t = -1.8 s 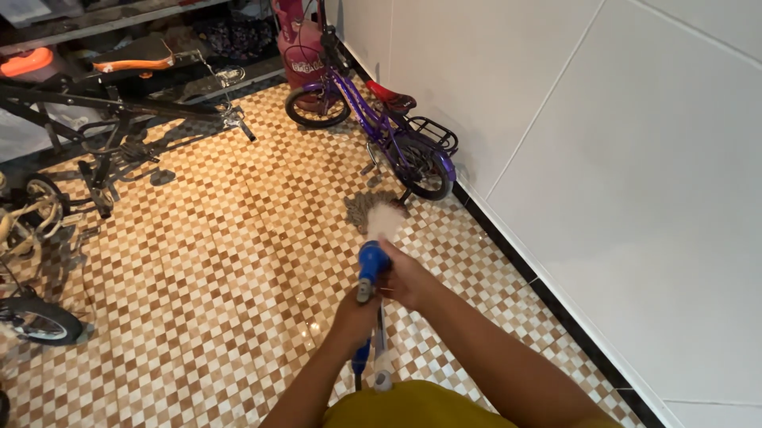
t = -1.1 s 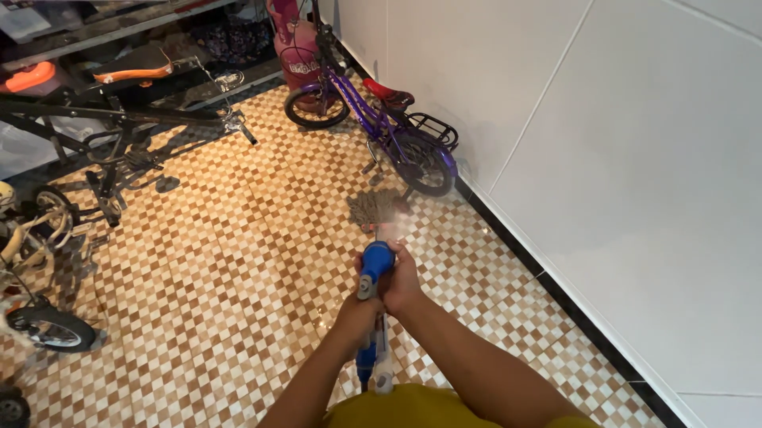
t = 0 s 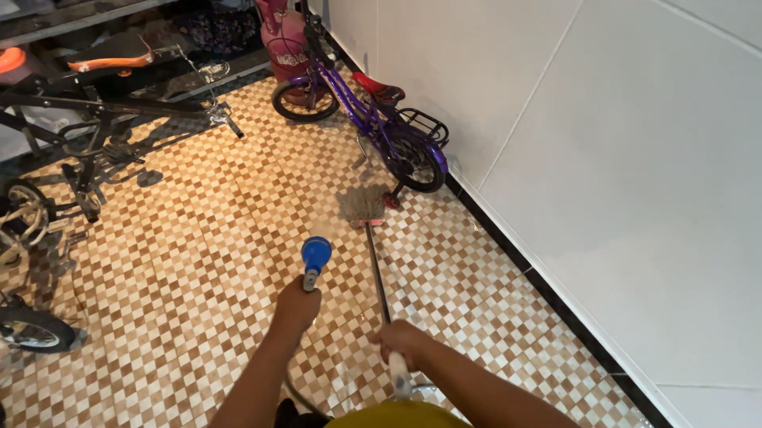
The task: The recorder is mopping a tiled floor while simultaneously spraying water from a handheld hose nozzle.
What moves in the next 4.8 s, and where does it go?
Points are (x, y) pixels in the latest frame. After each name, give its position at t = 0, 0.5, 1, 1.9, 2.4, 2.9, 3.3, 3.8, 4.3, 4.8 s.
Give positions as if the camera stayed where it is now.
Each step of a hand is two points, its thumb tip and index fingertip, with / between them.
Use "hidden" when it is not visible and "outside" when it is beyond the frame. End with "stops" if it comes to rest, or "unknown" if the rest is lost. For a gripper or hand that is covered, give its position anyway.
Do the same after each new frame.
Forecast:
grey string mop with metal handle: (377, 279) (350, 269) (303, 214) (272, 126) (270, 128) (297, 108) (287, 108) (281, 92) (231, 60) (286, 92)
blue spray nozzle on grey hose: (312, 269) (238, 234) (171, 160) (235, 106) (250, 105) (248, 97) (249, 101) (259, 111) (265, 106) (261, 119)
left hand: (313, 287)/(311, 279) (236, 254)/(236, 246) (164, 176)/(170, 169) (225, 111)/(233, 113) (240, 109)/(246, 115) (240, 101)/(245, 110) (243, 108)/(242, 114) (250, 117)/(250, 124) (258, 113)/(252, 120) (256, 125)/(248, 132)
right hand: (369, 332)/(370, 338) (348, 339)/(352, 344) (286, 266)/(291, 264) (226, 164)/(227, 164) (224, 181)/(228, 190) (277, 141)/(268, 147) (264, 135)/(261, 139) (266, 121)/(265, 121) (184, 79)/(217, 86) (242, 142)/(259, 138)

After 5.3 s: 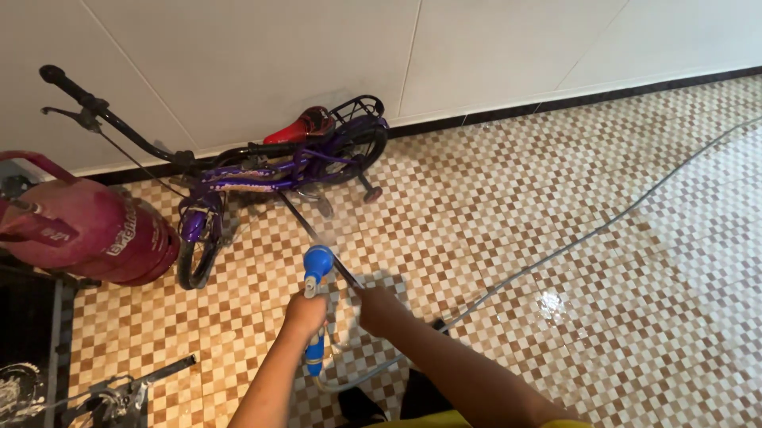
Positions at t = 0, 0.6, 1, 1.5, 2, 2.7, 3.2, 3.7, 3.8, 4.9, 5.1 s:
grey string mop with metal handle: (312, 234) (368, 275) (328, 267) (328, 267) (328, 267) (336, 288) (353, 307) (443, 300) (448, 301) (444, 166) (439, 144)
blue spray nozzle on grey hose: (312, 285) (345, 267) (346, 274) (344, 287) (343, 275) (284, 282) (279, 293) (342, 286) (351, 283) (364, 192) (379, 162)
left hand: (324, 297)/(325, 304) (354, 280)/(352, 286) (354, 289)/(353, 292) (345, 303)/(349, 302) (349, 303)/(350, 302) (293, 302)/(296, 307) (290, 312)/(290, 317) (347, 300)/(348, 302) (354, 297)/(353, 301) (363, 204)/(364, 203) (379, 175)/(377, 177)
right hand: (370, 313)/(356, 285) (450, 326)/(430, 316) (375, 283)/(367, 297) (364, 243)/(345, 258) (384, 236)/(351, 238) (331, 295)/(340, 300) (374, 341)/(386, 347) (444, 319)/(451, 314) (445, 320)/(444, 322) (425, 195)/(420, 195) (402, 180)/(397, 180)

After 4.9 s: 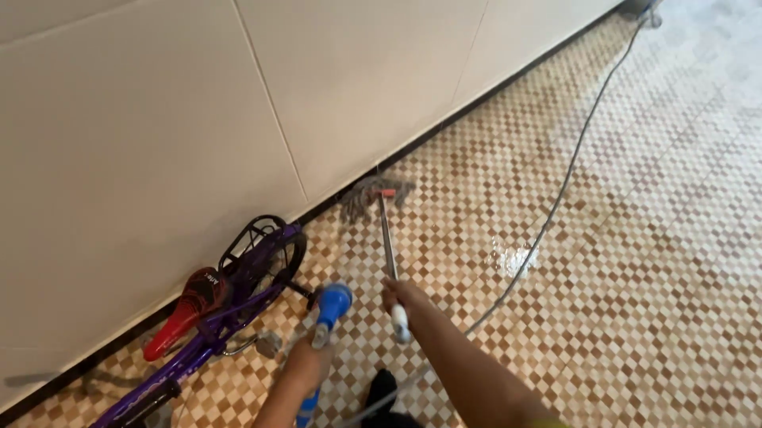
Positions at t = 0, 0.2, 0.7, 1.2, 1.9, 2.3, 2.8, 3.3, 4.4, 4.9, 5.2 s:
grey string mop with metal handle: (388, 244) (374, 231) (418, 176) (434, 146) (460, 86) (488, 64) (519, 41) (552, 14) outside outside outside
blue spray nozzle on grey hose: (324, 328) (322, 282) (367, 208) (375, 173) (417, 106) (449, 76) (483, 40) (507, 17) outside outside outside
left hand: (331, 346)/(330, 338) (330, 299)/(327, 298) (376, 213)/(373, 220) (373, 185)/(372, 186) (413, 117)/(411, 123) (447, 83)/(445, 88) (483, 47)/(479, 56) (508, 18)/(498, 27) outside outside outside
right hand: (385, 282)/(381, 285) (356, 289)/(351, 293) (383, 215)/(383, 221) (411, 192)/(407, 198) (442, 116)/(438, 118) (471, 96)/(466, 98) (503, 77)/(497, 78) (539, 44)/(534, 43) outside outside outside

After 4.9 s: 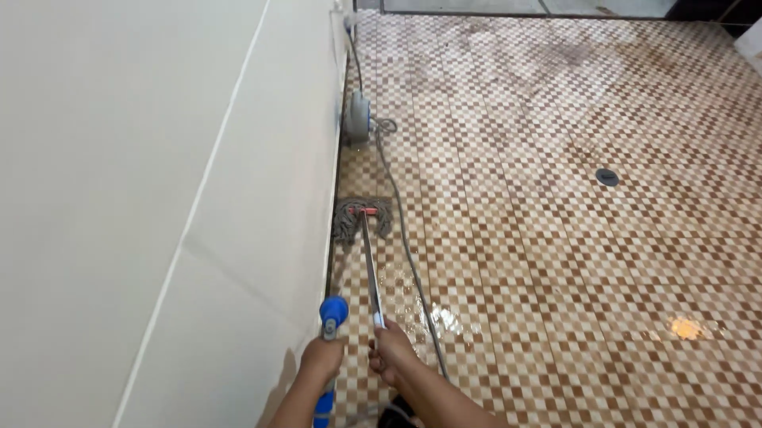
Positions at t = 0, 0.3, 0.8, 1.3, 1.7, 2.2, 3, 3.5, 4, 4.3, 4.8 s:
grey string mop with metal handle: (371, 271) (392, 207) (412, 236) (467, 192) (535, 237) (577, 326) (581, 309) (591, 274) (637, 231) (670, 179) (644, 176)
blue spray nozzle on grey hose: (330, 329) (336, 287) (377, 257) (449, 252) (506, 327) (543, 358) (526, 300) (523, 270) (530, 231) (532, 233) (589, 230)
left hand: (345, 335)/(338, 346) (347, 300)/(349, 308) (389, 276)/(388, 280) (467, 257)/(464, 274) (518, 356)/(508, 353) (555, 384)/(544, 391) (540, 318)/(535, 325) (533, 281)/(530, 291) (543, 241)/(535, 251) (546, 238)/(536, 247) (597, 237)/(583, 237)
right hand: (377, 329)/(376, 319) (426, 254)/(427, 252) (434, 301)/(441, 292) (553, 292)/(563, 284) (538, 367)/(560, 381) outside (581, 389)/(571, 389) (608, 335)/(601, 339) (666, 308)/(673, 298) (709, 227)/(707, 212) (686, 253)/(684, 259)

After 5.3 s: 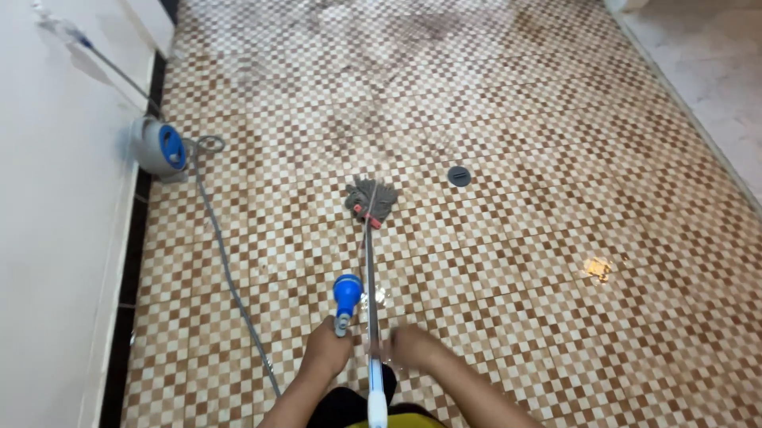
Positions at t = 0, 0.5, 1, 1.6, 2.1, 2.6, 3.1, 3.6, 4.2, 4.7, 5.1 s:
grey string mop with metal handle: (371, 291) (371, 291) (371, 291) (371, 291) (371, 291) (371, 291) (318, 322) (387, 288) (391, 316) (463, 256) (502, 250)
blue spray nozzle on grey hose: (344, 314) (342, 328) (341, 301) (344, 309) (348, 322) (327, 313) (305, 326) (337, 310) (365, 309) (391, 298) (419, 265)
left hand: (346, 332)/(341, 329) (347, 344)/(337, 334) (349, 325)/(352, 318) (357, 334)/(356, 325) (345, 355)/(348, 344) (339, 329)/(341, 325) (315, 345)/(320, 346) (345, 334)/(343, 337) (369, 325)/(367, 333) (403, 315)/(399, 320) (430, 285)/(425, 290)
right hand: (364, 346)/(391, 365) (326, 280)/(329, 297) (342, 251)/(324, 265) (348, 255)/(324, 263) (337, 271)/(328, 286) (328, 262)/(314, 296) (323, 356)/(320, 363) (433, 316)/(436, 325) (424, 424)/(447, 388) (503, 342)/(514, 324) (487, 310)/(491, 316)

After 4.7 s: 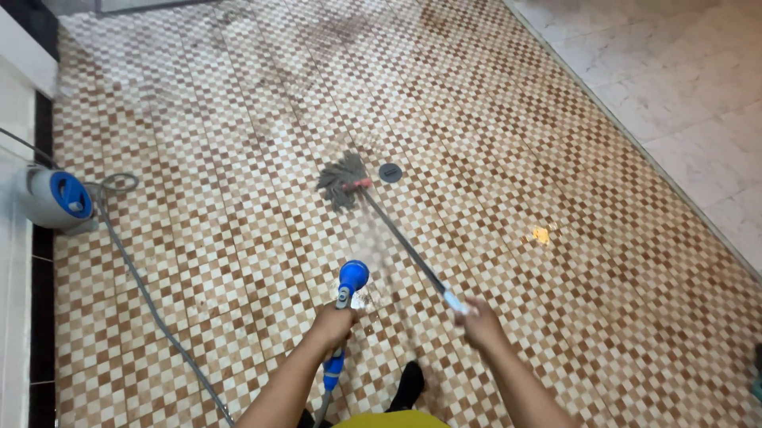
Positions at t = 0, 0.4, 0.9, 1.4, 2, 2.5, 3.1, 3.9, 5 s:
grey string mop with metal handle: (405, 244) (416, 239) (427, 173) (449, 155) (440, 130) (433, 114) (442, 81) (397, 47) (426, 23)
blue spray nozzle on grey hose: (344, 297) (367, 260) (386, 219) (391, 178) (405, 150) (409, 134) (415, 116) (379, 90) (393, 48)
left hand: (358, 312)/(355, 317) (380, 277)/(376, 283) (398, 232)/(396, 234) (402, 190)/(400, 195) (416, 156)/(414, 162) (422, 140)/(421, 146) (429, 121)/(428, 127) (395, 93)/(396, 98) (406, 50)/(405, 52)
right hand: (456, 317)/(464, 298) (437, 290)/(441, 295) (466, 202)/(464, 204) (507, 186)/(503, 187) (485, 172)/(479, 158) (485, 155)/(481, 151) (487, 111)/(482, 106) (449, 66)/(442, 64) (471, 34)/(462, 32)

